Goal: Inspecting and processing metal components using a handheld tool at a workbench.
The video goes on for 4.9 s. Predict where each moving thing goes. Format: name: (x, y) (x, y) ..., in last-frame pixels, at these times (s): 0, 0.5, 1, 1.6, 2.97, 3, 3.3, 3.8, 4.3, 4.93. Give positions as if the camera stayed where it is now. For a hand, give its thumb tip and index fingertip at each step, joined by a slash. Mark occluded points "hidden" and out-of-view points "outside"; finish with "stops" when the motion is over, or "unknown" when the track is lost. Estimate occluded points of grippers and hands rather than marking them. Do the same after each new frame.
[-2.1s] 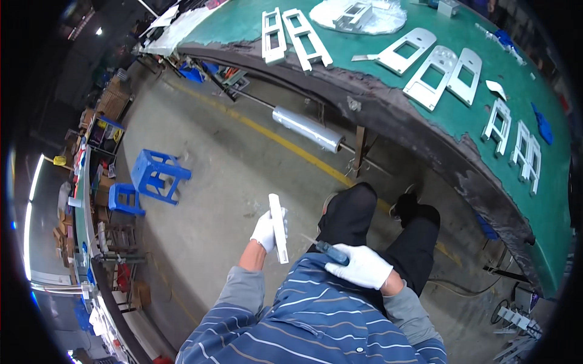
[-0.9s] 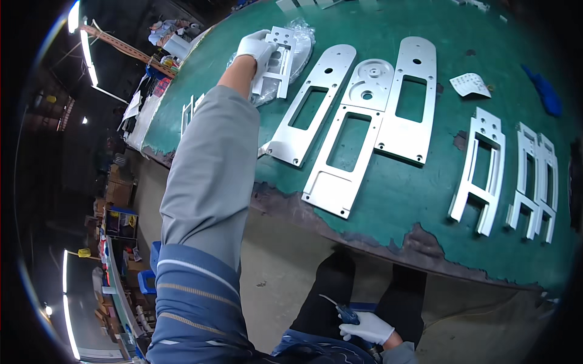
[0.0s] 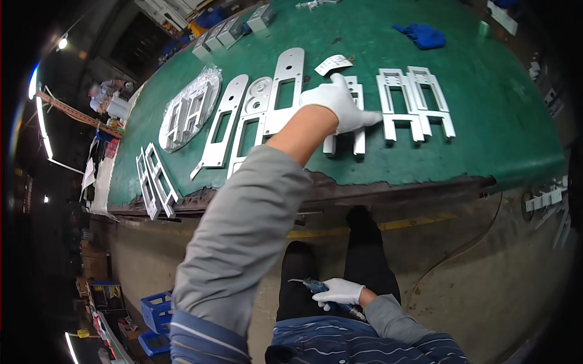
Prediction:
blue handheld deburring tool: (316, 287) (326, 284) (291, 336) (266, 336) (264, 336) (264, 336) (262, 331) (266, 336) (267, 328) (270, 330)
slotted aluminum frame with two prongs: (347, 118) (231, 230) (243, 322) (254, 331) (261, 332) stops
left hand: (371, 114)/(334, 85) (226, 228)/(241, 190) (215, 318)/(230, 305) (226, 323)/(244, 311) (228, 326)/(252, 311) (228, 326)/(252, 311) (229, 327)/(251, 313) stops
right hand: (317, 299)/(320, 302) (328, 293)/(325, 292) (292, 345)/(292, 332) (267, 347)/(272, 333) (267, 344)/(273, 333) (267, 345)/(273, 333) (265, 340)/(274, 331) (268, 343)/(277, 334) (269, 336)/(277, 328) (272, 336)/(284, 331)

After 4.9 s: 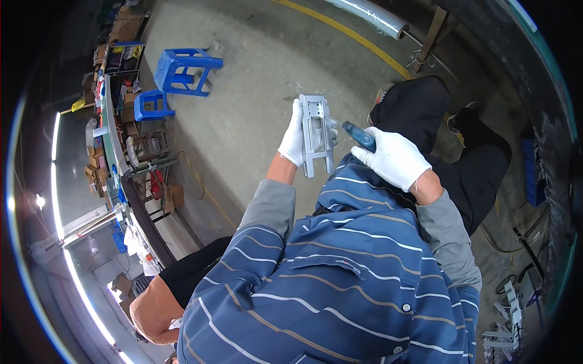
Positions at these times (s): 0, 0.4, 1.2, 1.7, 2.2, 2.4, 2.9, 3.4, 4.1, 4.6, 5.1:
blue handheld deburring tool: (359, 136) (359, 136) (358, 139) (366, 138) (375, 138) (374, 139) (360, 144) stops
slotted aluminum frame with two prongs: (316, 135) (318, 135) (319, 130) (320, 131) (328, 133) (329, 135) (323, 145) stops
left hand: (292, 100)/(328, 107) (299, 101)/(328, 113) (322, 104)/(327, 107) (331, 112)/(322, 102) (342, 119)/(323, 102) (342, 122)/(323, 104) (333, 135)/(320, 115) (333, 135)/(317, 116) unknown
right hand: (359, 147)/(372, 150) (360, 147)/(372, 149) (360, 149)/(373, 149) (366, 154)/(376, 144) (375, 151)/(383, 144) (373, 154)/(381, 146) (364, 155)/(375, 155) (363, 151)/(373, 148) unknown

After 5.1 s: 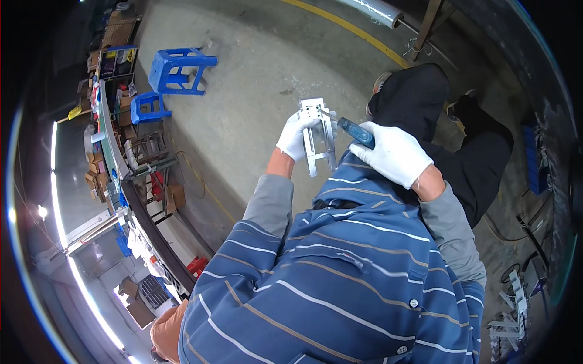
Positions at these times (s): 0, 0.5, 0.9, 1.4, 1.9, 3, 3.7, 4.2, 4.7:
blue handheld deburring tool: (356, 133) (352, 137) (349, 142) (353, 141) (351, 142) (348, 137) (342, 130) stops
slotted aluminum frame with two prongs: (318, 136) (314, 140) (313, 143) (311, 148) (309, 155) (312, 152) (301, 140) stops
left hand: (319, 120)/(325, 110) (312, 122)/(319, 118) (300, 111)/(317, 119) (291, 112)/(317, 126) (295, 118)/(316, 131) (304, 124)/(315, 119) (284, 112)/(298, 114) (278, 110)/(297, 116) (284, 110)/(307, 119)
right hand: (359, 145)/(368, 142) (355, 153)/(363, 144) (353, 155)/(361, 147) (357, 153)/(365, 149) (355, 154)/(365, 152) (352, 154)/(363, 151) (346, 147)/(358, 146) (347, 149)/(361, 148) (348, 157)/(359, 155)

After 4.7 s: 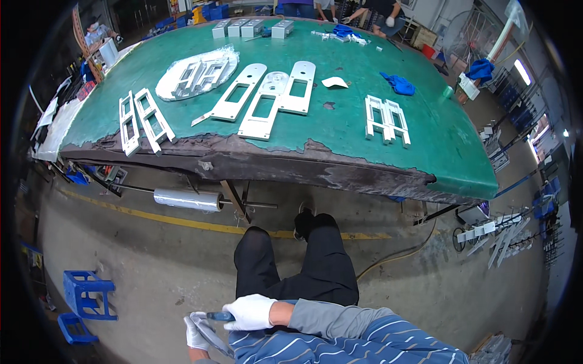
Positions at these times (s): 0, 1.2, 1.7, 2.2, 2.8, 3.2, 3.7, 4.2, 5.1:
blue handheld deburring tool: (220, 316) (229, 308) (234, 310) (239, 312) (229, 314) (230, 318) (242, 318) stops
slotted aluminum frame with two prongs: (210, 334) (213, 334) (207, 324) (200, 316) (203, 318) (202, 314) (198, 311) (195, 314) (200, 322)
left hand: (183, 318)/(202, 317) (183, 310)/(207, 309) (179, 309)/(196, 309) (176, 306)/(187, 302) (179, 309)/(188, 304) (178, 304)/(189, 300) (172, 305)/(182, 300) (170, 309)/(177, 305) (172, 308)/(184, 300)
right hand: (231, 328)/(239, 323) (233, 321)/(242, 315) (238, 321)/(245, 312) (243, 319)/(248, 309) (235, 321)/(240, 312) (238, 325)/(245, 318) (248, 320)/(253, 312) (257, 321)/(262, 312) (250, 325)/(257, 318)

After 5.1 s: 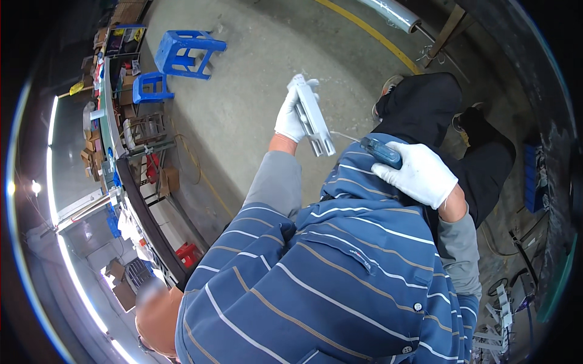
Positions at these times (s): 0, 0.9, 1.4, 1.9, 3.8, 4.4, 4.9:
blue handheld deburring tool: (381, 152) (411, 154) (395, 165) (406, 138) (456, 119) (453, 158) (461, 124)
slotted aluminum frame with two prongs: (312, 115) (334, 123) (327, 108) (334, 111) hidden hidden hidden
left hand: (289, 83)/(310, 81) (338, 99)/(356, 101) (318, 85)/(344, 80) (328, 87)/(357, 85) unknown
right hand: (380, 166)/(388, 162) (403, 168)/(409, 167) (395, 179)/(402, 176) (402, 153)/(410, 153) (454, 133)/(449, 135) (455, 136)/(453, 138) (454, 132)/(450, 133)

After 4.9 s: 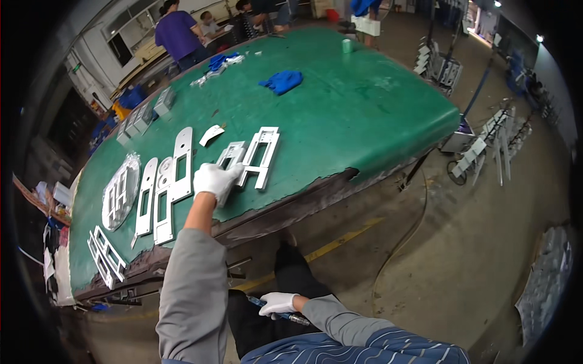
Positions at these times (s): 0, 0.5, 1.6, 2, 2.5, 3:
blue handheld deburring tool: (261, 303) (263, 308) (233, 363) outside (233, 363) (233, 361)
slotted aluminum frame with two prongs: (230, 162) (185, 338) outside outside outside outside
left hand: (241, 166)/(220, 183) (169, 341)/(174, 320) outside/(211, 351) outside/(211, 353) outside/(210, 356) outside/(214, 357)
right hand: (263, 313)/(266, 313) (267, 318)/(266, 316) outside/(235, 360) outside/(235, 362) outside/(239, 362) outside/(239, 360)

